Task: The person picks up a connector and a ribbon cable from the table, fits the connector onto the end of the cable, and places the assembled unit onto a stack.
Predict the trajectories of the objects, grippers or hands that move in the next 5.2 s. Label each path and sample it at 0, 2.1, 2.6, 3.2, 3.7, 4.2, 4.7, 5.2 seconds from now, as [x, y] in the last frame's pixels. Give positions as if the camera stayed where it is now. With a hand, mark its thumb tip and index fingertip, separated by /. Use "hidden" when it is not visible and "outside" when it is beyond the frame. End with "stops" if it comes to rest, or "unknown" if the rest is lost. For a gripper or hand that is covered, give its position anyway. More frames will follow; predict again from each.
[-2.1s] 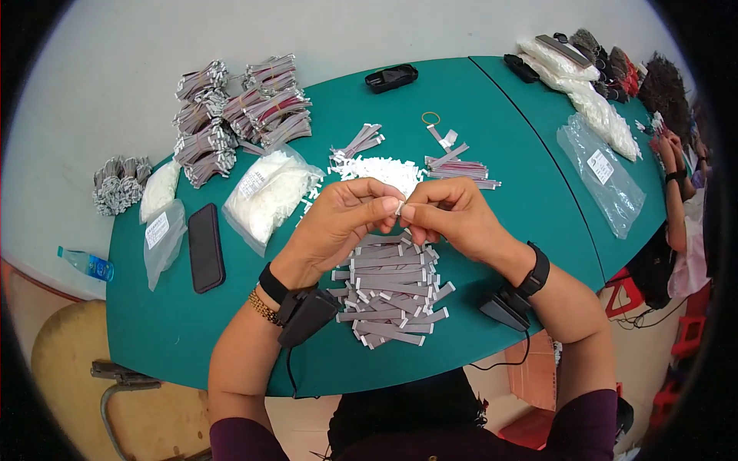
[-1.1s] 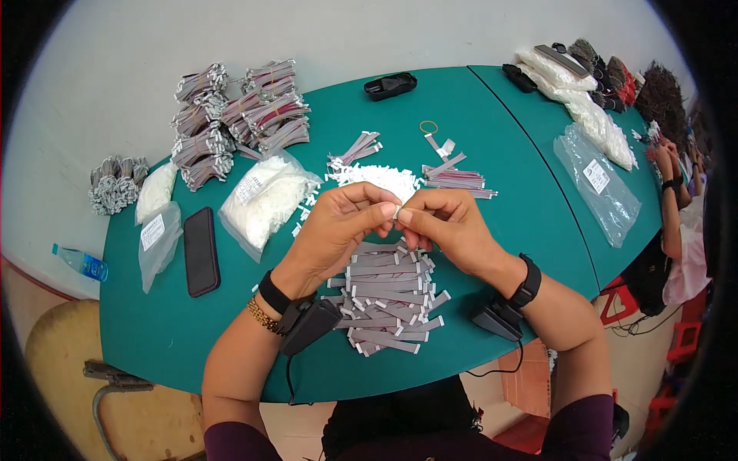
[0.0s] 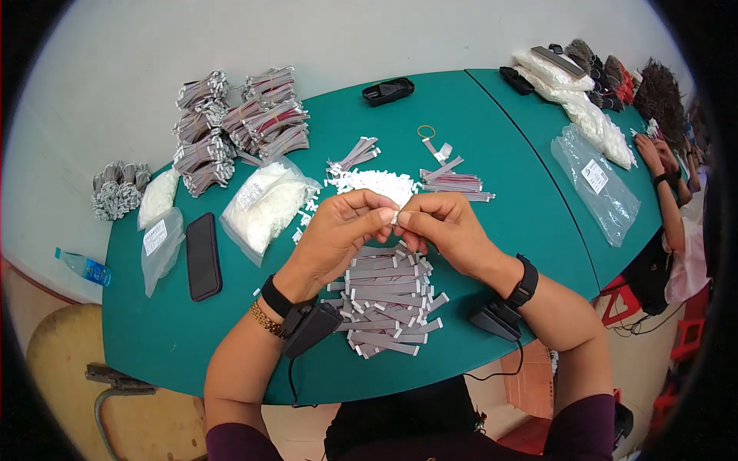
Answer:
left hand: [388, 214]/[395, 210] [386, 215]/[389, 210] [383, 202]/[391, 207] [390, 213]/[381, 236] stops
right hand: [403, 218]/[401, 235] [397, 223]/[399, 236] [400, 220]/[399, 233] [397, 227]/[401, 242] stops

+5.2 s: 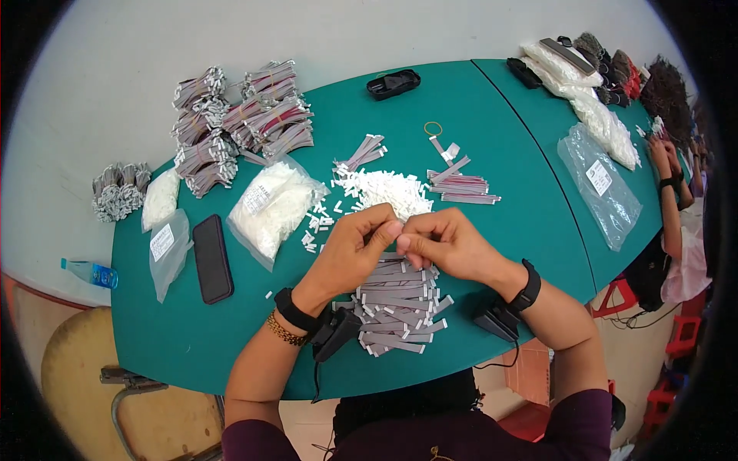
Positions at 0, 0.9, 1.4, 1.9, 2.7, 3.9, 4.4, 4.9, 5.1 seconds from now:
grey ribbon cable: [401, 235] [391, 290] stops
grey ribbon cable: hidden hidden hidden [409, 193] [422, 187] [411, 234] [399, 221] stops
left hand: [401, 227]/[386, 244] [330, 239]/[322, 234] [328, 242]/[326, 239] [384, 219]/[387, 216] [386, 220]/[395, 218] [393, 215]/[394, 210] stops
right hand: [404, 238]/[408, 254] [417, 229]/[417, 229] [454, 177]/[449, 171] [417, 190]/[419, 191] [432, 183]/[428, 185] [407, 217]/[396, 225] stops

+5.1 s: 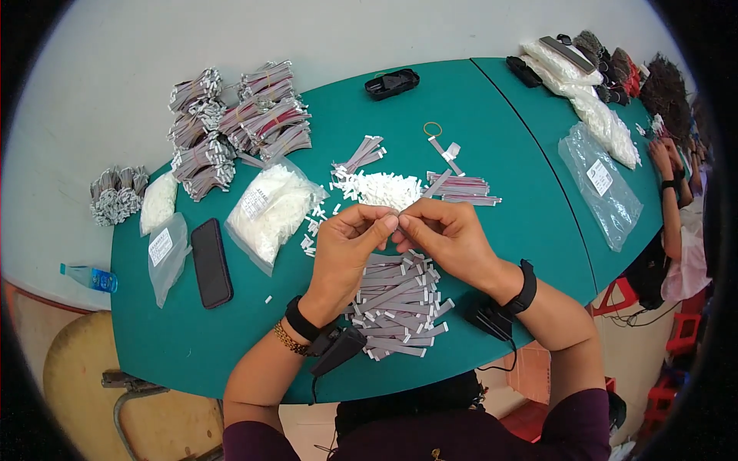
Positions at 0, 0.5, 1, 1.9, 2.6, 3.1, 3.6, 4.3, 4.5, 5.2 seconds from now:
left hand: [391, 221]/[393, 216] [390, 218]/[392, 215] [387, 218]/[393, 215] [389, 223]/[392, 215] [391, 225]/[395, 217] [391, 225]/[394, 219] [388, 220]/[391, 216] [386, 217]/[394, 215] [388, 219]/[395, 210] [380, 209]/[394, 197]
right hand: [405, 223]/[397, 228] [402, 223]/[396, 228] [403, 221]/[397, 230] [405, 221]/[396, 230] [405, 225]/[396, 233] [403, 227]/[395, 235] [401, 223]/[399, 230] [403, 223]/[398, 230] [407, 215]/[401, 225] [412, 208]/[404, 217]

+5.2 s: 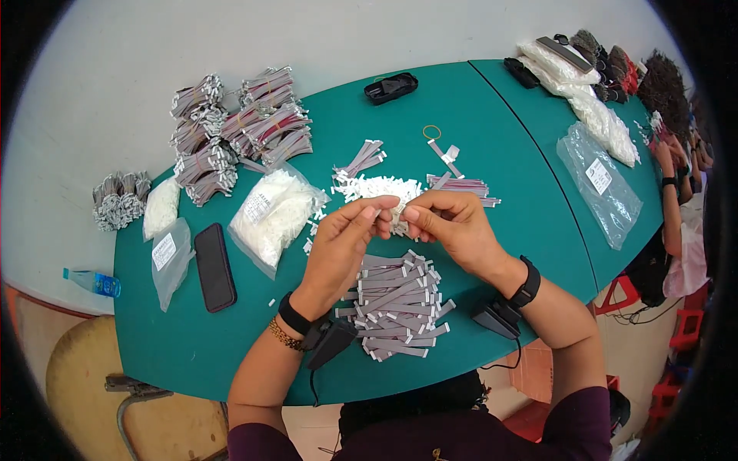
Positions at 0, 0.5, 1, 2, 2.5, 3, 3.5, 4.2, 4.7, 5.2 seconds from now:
grey ribbon cable: [402, 213] [401, 215] [395, 220] [395, 227] stops
small white connector: [379, 211] [383, 215] [382, 219] [390, 224] [392, 226] stops
left hand: [380, 212]/[394, 201] [380, 219]/[386, 205] [374, 218]/[385, 212] [381, 222]/[392, 216] [382, 223]/[393, 217] [383, 223]/[392, 218] [383, 226]/[392, 218] [390, 229]/[395, 221] stops
right hand: [412, 211]/[404, 220] [410, 214]/[404, 223] [405, 223]/[400, 230] [403, 232]/[397, 236] [403, 232]/[397, 237] [404, 231]/[398, 236] [402, 232]/[399, 240] [401, 232]/[402, 242] stops

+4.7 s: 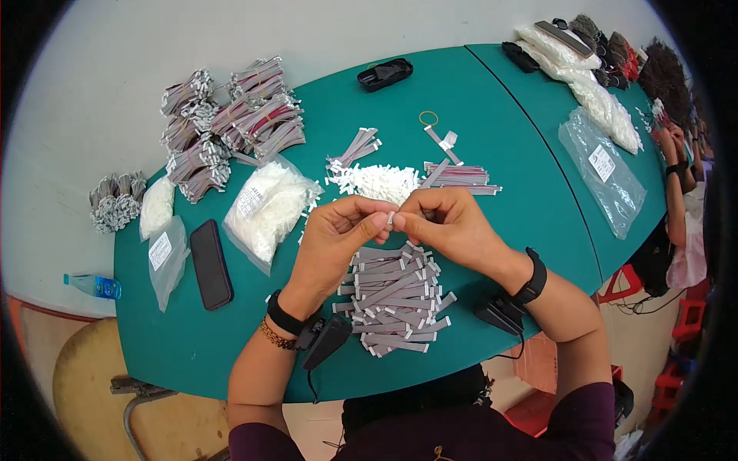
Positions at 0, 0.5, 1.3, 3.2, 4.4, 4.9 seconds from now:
grey ribbon cable: [394, 220] [395, 223] [397, 233] [391, 226] [393, 229] [405, 191]
left hand: [385, 220]/[392, 210] [386, 222]/[390, 214] [389, 230]/[390, 221] [386, 215]/[381, 235] [391, 212]/[385, 226] [384, 214]/[374, 219]
right hand: [397, 223]/[401, 233] [398, 229]/[404, 237] [398, 241]/[413, 247] [393, 231]/[397, 247] [394, 227]/[396, 246] [421, 178]/[419, 185]

